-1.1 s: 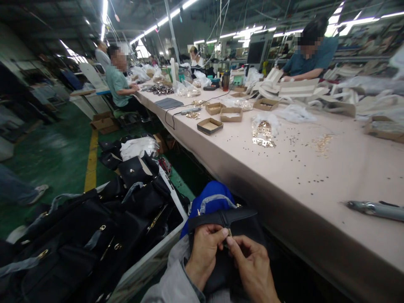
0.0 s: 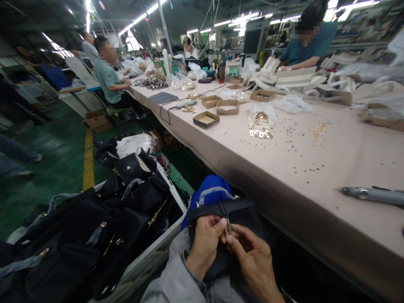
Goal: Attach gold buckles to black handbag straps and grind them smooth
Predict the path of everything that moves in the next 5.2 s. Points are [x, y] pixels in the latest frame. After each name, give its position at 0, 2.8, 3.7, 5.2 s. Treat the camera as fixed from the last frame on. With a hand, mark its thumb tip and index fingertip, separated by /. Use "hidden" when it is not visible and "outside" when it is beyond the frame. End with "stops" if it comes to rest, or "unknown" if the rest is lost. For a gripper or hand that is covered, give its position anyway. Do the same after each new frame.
black handbag: [224, 240] [221, 230] [227, 245] [234, 243]
gold buckle: [229, 228] [220, 199] [225, 201] [221, 192]
left hand: [229, 218]/[228, 225] [227, 203]/[226, 208] [224, 204]/[224, 207] [223, 192]/[222, 196]
right hand: [227, 237]/[227, 229] [221, 202]/[222, 200] [227, 203]/[224, 202] [246, 212]/[240, 210]

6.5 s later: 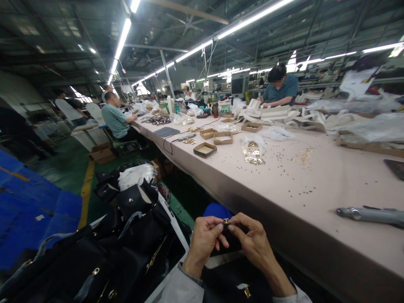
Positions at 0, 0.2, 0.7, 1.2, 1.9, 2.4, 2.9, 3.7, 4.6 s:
black handbag: [237, 278] [235, 279] [234, 279] [234, 280] [236, 283] [236, 285] [240, 292] stops
gold buckle: [226, 221] [226, 221] [227, 223] [227, 227] [228, 229] stops
left hand: [227, 224]/[227, 225] [226, 225]/[227, 226] [229, 228]/[230, 231] [228, 229]/[231, 239] [230, 224]/[230, 237] [227, 241]/[232, 235] [228, 236]/[229, 233] stops
right hand: [231, 225]/[229, 229] [231, 226]/[229, 229] [231, 224]/[229, 226] [232, 226]/[229, 228] [231, 226]/[228, 231] [232, 227]/[229, 229] [233, 238]/[227, 229] stops

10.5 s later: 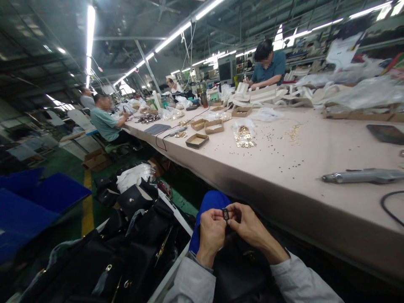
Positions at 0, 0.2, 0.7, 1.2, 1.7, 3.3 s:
black handbag: [241, 268] [242, 268] [242, 268] [241, 268] [242, 267] [226, 221]
gold buckle: [225, 215] [227, 215] [227, 214] [227, 215] [227, 215] [213, 205]
left hand: [229, 220]/[226, 216] [228, 220]/[227, 216] [225, 221]/[227, 216] [226, 220]/[226, 215] [226, 221]/[228, 216] [215, 208]/[213, 210]
right hand: [231, 223]/[225, 214] [232, 222]/[226, 214] [233, 222]/[227, 214] [233, 222]/[227, 214] [234, 223]/[227, 214] [238, 219]/[235, 208]

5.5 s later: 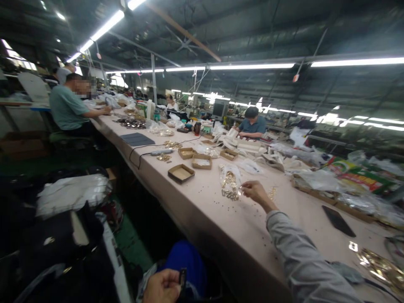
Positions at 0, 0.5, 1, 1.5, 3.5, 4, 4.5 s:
black handbag: [193, 296] outside outside outside outside outside outside
gold buckle: [183, 278] [189, 278] [191, 291] [188, 292] [195, 291] stops
gold buckle backing plate: [241, 188] [190, 278] [191, 292] [188, 292] [195, 291] stops
left hand: [181, 284]/[184, 281] [187, 292]/[187, 284] [188, 298]/[192, 289] [197, 294]/[194, 299] outside outside outside/[195, 296]
right hand: [239, 185]/[242, 189] [190, 270]/[191, 275] [191, 278]/[192, 283] [191, 278]/[189, 287] [196, 290]/[196, 282] [195, 292]/[191, 282] [194, 290]/[190, 283]

